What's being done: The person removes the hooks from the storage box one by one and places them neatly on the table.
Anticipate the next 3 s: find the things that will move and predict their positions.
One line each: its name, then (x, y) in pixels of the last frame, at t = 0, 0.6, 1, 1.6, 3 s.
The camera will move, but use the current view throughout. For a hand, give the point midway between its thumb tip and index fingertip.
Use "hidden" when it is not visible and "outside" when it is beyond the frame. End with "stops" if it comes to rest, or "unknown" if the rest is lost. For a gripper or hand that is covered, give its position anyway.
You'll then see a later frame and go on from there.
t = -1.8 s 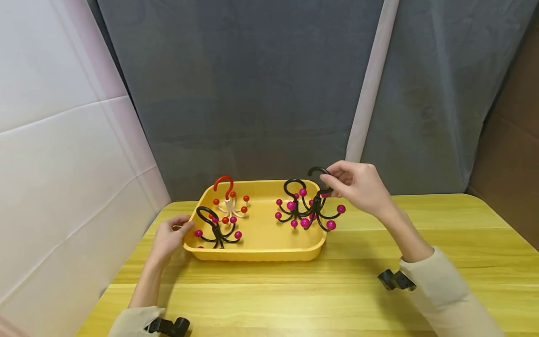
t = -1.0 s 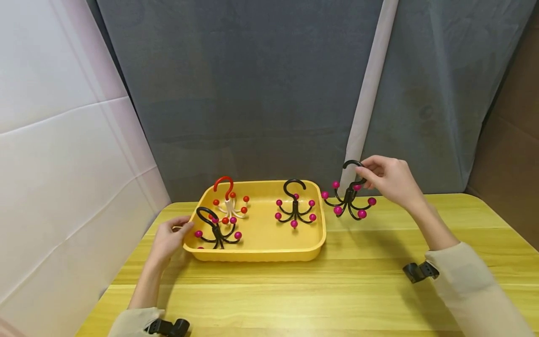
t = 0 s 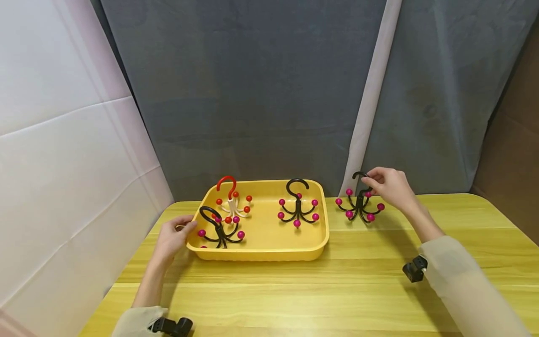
right hand: (352, 180) (353, 182) (355, 179) (350, 173) (301, 184)

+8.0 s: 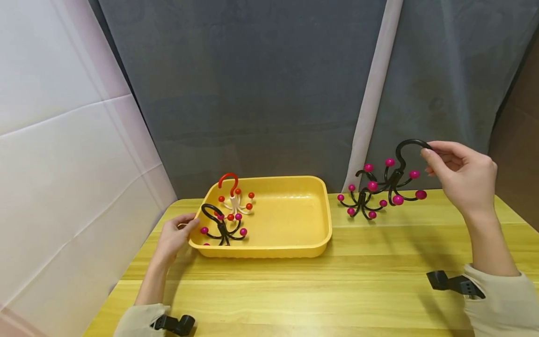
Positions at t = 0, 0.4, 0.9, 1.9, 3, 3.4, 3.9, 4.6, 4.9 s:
black hook with pink balls: (397, 174) (413, 174) (419, 182) (423, 195) stops
right hand: (412, 151) (427, 152) (426, 159) (425, 173) (423, 177) (428, 174) (420, 168) (382, 169) (358, 174)

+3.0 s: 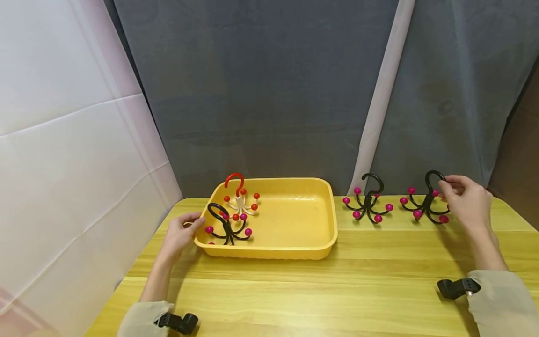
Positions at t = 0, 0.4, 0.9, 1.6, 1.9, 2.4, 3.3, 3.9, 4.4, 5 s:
right hand: (430, 181) (436, 178) (427, 172) (389, 172) (364, 177) (334, 182) (287, 190) (261, 195) (235, 204) (216, 212)

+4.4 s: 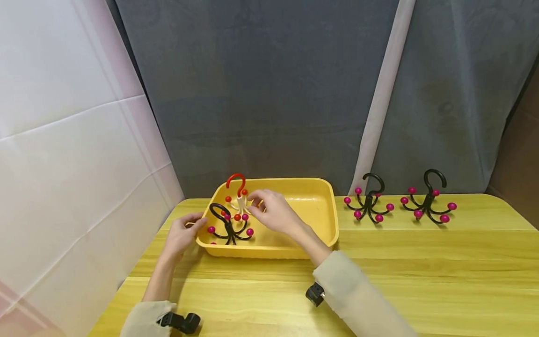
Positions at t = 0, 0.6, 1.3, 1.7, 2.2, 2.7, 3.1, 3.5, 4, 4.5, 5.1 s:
black hook with pink balls: (229, 227) (229, 227) (229, 227) (231, 227) (234, 220) (242, 207) (254, 201) (270, 195) (289, 192) (311, 192) (336, 191)
right hand: (237, 204) (218, 212) (211, 215) (214, 215) (220, 206) (230, 195) (245, 189) (262, 183) (284, 179) (308, 178) (337, 177)

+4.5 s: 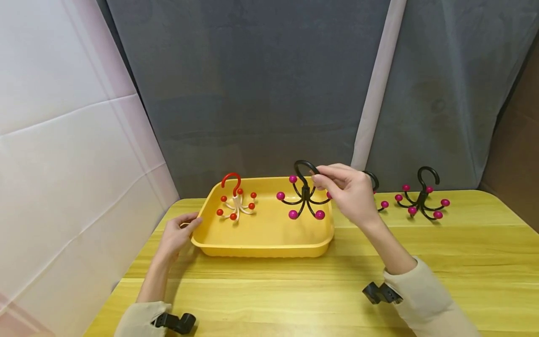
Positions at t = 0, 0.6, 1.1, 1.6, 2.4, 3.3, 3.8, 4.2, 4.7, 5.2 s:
black hook with pink balls: (306, 191) (331, 190) (347, 197) (364, 207) (380, 223) (379, 231) stops
right hand: (302, 177) (332, 176) (349, 183) (369, 193) (384, 205) (381, 213) (381, 215) (382, 213) (386, 207) (381, 200)

